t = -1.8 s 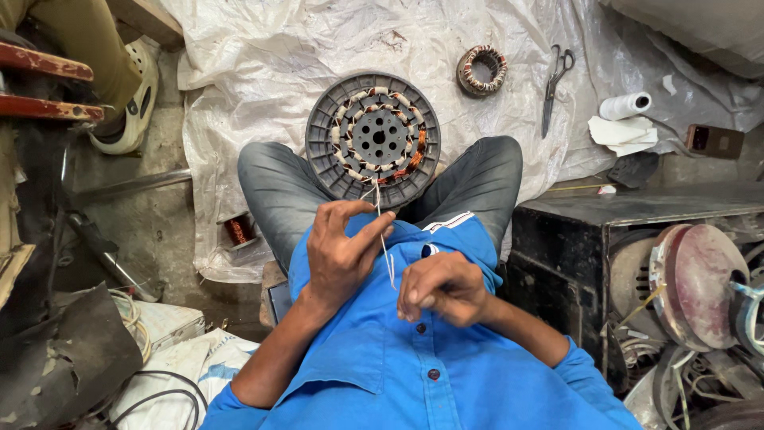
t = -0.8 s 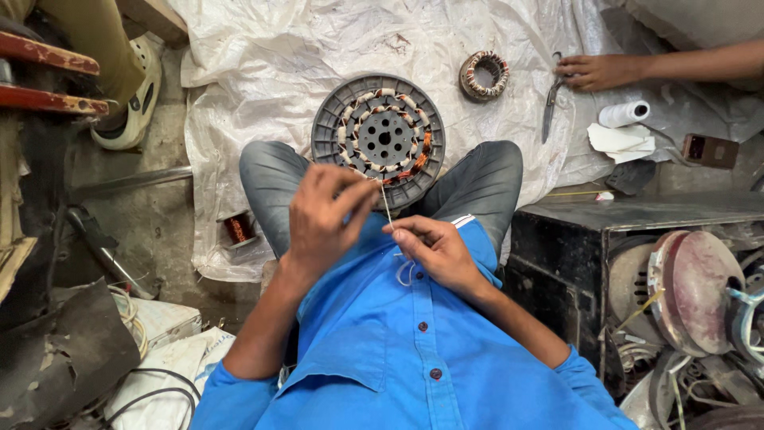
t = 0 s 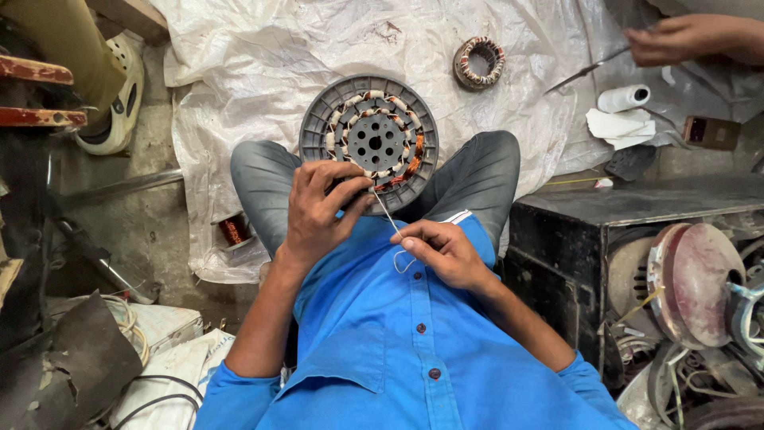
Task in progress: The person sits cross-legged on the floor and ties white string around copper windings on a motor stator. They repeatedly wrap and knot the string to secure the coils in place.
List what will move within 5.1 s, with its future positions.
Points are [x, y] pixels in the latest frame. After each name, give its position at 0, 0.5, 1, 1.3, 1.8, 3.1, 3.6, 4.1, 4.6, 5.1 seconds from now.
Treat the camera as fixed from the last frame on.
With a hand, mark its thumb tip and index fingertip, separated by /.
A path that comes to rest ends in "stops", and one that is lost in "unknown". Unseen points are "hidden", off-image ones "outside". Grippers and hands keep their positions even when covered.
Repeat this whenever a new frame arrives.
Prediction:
white string: [393, 223] [400, 217] [402, 236] [395, 228] [402, 236] [390, 211] [381, 187] [383, 189] [377, 213] [373, 203]
left hand: [373, 199]/[366, 183] [372, 204]/[376, 189] [407, 254]/[401, 228] [403, 243]/[392, 233] [393, 238]/[386, 234] [383, 226]/[378, 221] [369, 195]/[371, 182] [387, 207]/[385, 199] [378, 246]/[379, 244] [362, 237]/[368, 236]
right hand: [406, 245]/[393, 240] [417, 235]/[407, 229] [426, 219]/[425, 198] [403, 235]/[401, 217] [418, 239]/[416, 228] [390, 162]/[397, 163] [379, 164]/[380, 151] [389, 162]/[386, 152] [388, 213]/[392, 201] [373, 216]/[383, 211]

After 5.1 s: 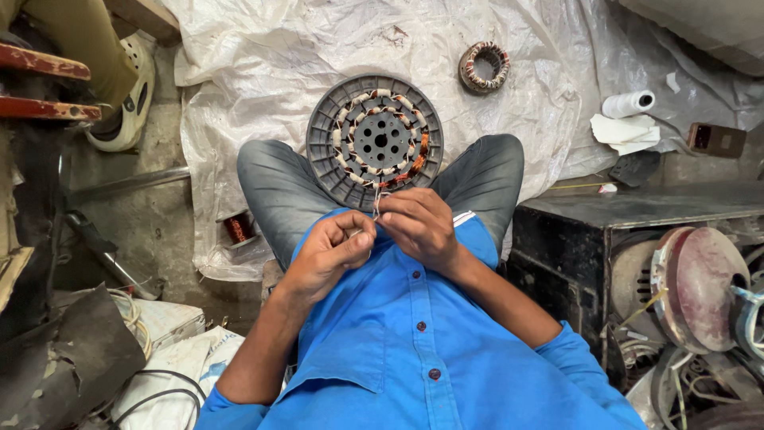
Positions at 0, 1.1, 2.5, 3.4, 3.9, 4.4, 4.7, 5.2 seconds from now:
white string: [377, 205] [375, 198] [399, 230] [392, 217] [388, 222] [398, 209] [400, 198] [398, 209]
left hand: [366, 238]/[372, 238] [365, 195]/[365, 169] [409, 268]/[415, 253] [375, 193]/[373, 183] [374, 192]/[374, 175] [377, 197]/[375, 182] [376, 195]/[374, 185] [371, 195]/[374, 190]
right hand: [377, 219]/[387, 214] [386, 239]/[391, 234] [445, 271]/[446, 268] [393, 221]/[389, 219] [391, 234]/[388, 235] [410, 222]/[406, 222] [414, 208]/[413, 210] [413, 218]/[407, 221]

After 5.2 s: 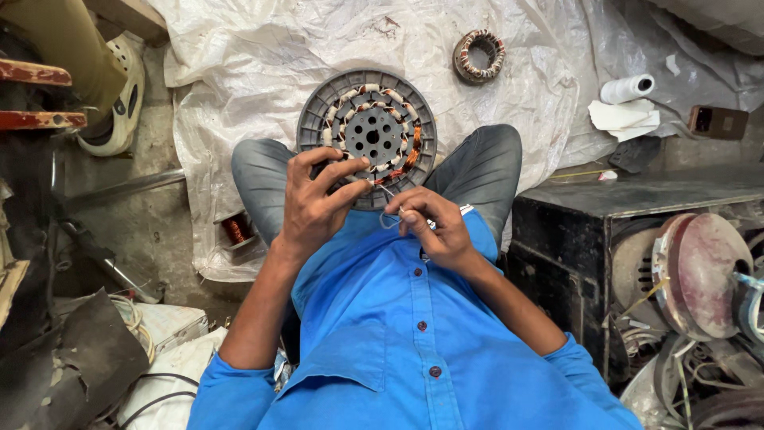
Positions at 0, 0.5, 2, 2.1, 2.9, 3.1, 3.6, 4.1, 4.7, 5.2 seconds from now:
white string: [392, 205] [383, 208] [409, 203] [410, 201] [383, 181] [380, 183] [368, 194] [374, 182] [400, 213] [370, 211]
left hand: [364, 192]/[366, 187] [364, 189]/[371, 178] [399, 232]/[389, 227] [392, 230]/[383, 225] [371, 212]/[381, 193] [372, 212]/[380, 199] [355, 199]/[362, 188] [369, 197]/[372, 187] [396, 243]/[393, 236] [380, 250]/[376, 244]
right hand: [407, 214]/[401, 217] [391, 224]/[389, 224] [401, 230]/[398, 215] [403, 228]/[402, 214] [402, 166]/[404, 160] [397, 165]/[400, 161] [384, 159]/[386, 152] [381, 156]/[379, 148] [407, 195]/[402, 161] [380, 230]/[377, 220]

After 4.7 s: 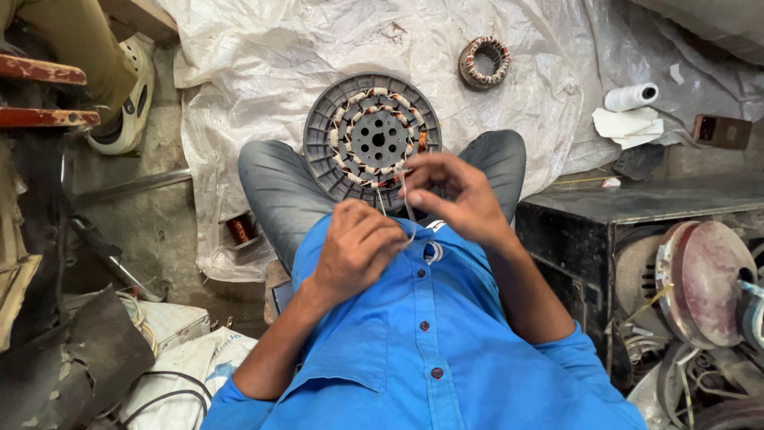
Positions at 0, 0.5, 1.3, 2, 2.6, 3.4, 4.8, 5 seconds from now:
white string: [406, 215] [377, 212] [400, 248] [390, 215] [395, 212] [417, 225] [382, 186] [383, 185]
left hand: [402, 245]/[399, 237] [386, 251]/[382, 245] [385, 220]/[393, 202] [391, 243]/[399, 231] [373, 190]/[370, 178] [403, 243]/[401, 230] [370, 199]/[367, 193] [373, 200]/[370, 193]
right hand: [413, 197]/[408, 163] [386, 232]/[383, 221] [447, 297]/[441, 309] [413, 207]/[405, 199] [407, 220]/[399, 211] [444, 204]/[445, 197] [408, 151]/[410, 147] [406, 149]/[407, 146]

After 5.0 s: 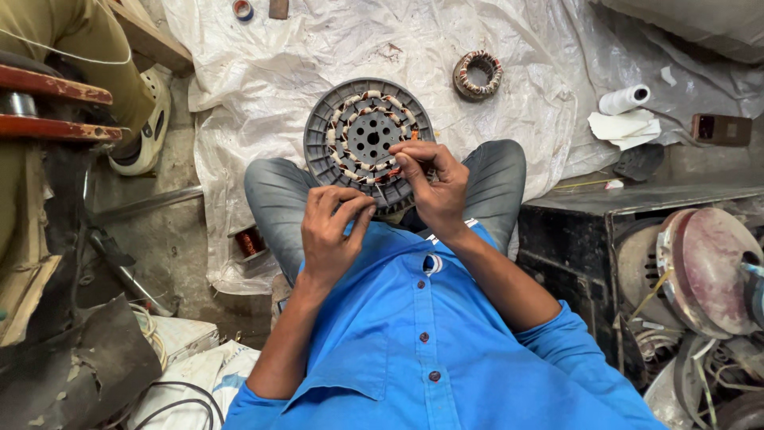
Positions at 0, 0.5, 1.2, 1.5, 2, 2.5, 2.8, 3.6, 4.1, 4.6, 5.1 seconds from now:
white string: [381, 192] [380, 194] [381, 190] [383, 197] [377, 188] [379, 189] [377, 196] [396, 252] [412, 191] [409, 214] [421, 208]
left hand: [372, 207]/[369, 201] [373, 208]/[370, 202] [380, 194]/[369, 188] [390, 221]/[382, 218] [374, 247]/[365, 248] [390, 238]/[381, 234] [393, 274]/[380, 275] [416, 405]/[401, 392] [413, 315]/[411, 307] [377, 191]/[376, 180] [376, 192]/[375, 181]
right hand: [402, 157]/[403, 154] [400, 161]/[403, 157] [385, 159]/[391, 153] [390, 168]/[395, 146] [397, 170]/[394, 161] [387, 165]/[377, 155] [391, 174]/[386, 162] [385, 222]/[375, 212] [448, 210]/[436, 210] [443, 249]/[433, 246] [491, 246]/[479, 236]

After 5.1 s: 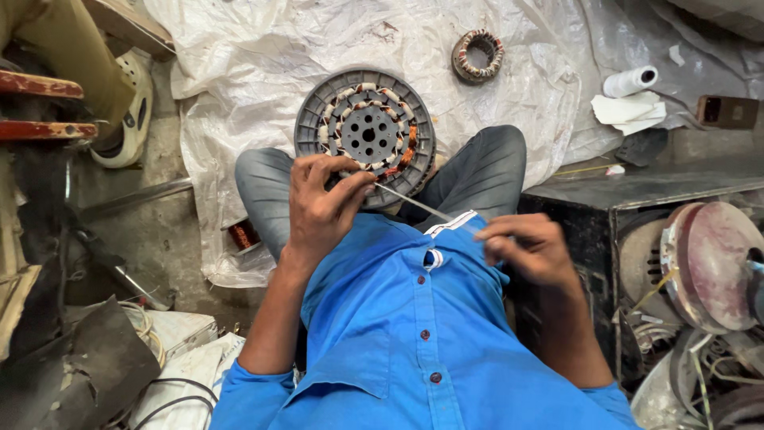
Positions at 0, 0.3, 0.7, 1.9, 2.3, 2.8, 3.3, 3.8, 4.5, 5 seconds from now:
white string: [418, 204] [467, 224] [386, 193] [408, 198] [395, 194] [388, 187] [386, 188] [378, 185] [395, 259] [386, 228]
left hand: [371, 188]/[369, 177] [426, 218]/[434, 197] [418, 236]/[408, 207] [395, 223]/[391, 228] [388, 232]/[381, 232] [374, 215]/[369, 214] [368, 208]/[359, 203] [371, 195]/[367, 188] [381, 412]/[370, 410] [345, 204]/[339, 193]
right hand: [490, 242]/[478, 232] [580, 288]/[557, 246] [441, 202]/[437, 191] [429, 227]/[435, 216] [413, 157]/[416, 152] [386, 152]/[390, 150] [386, 152]/[392, 154] [379, 157]/[382, 149] [381, 248]/[372, 239] [392, 282]/[381, 271]

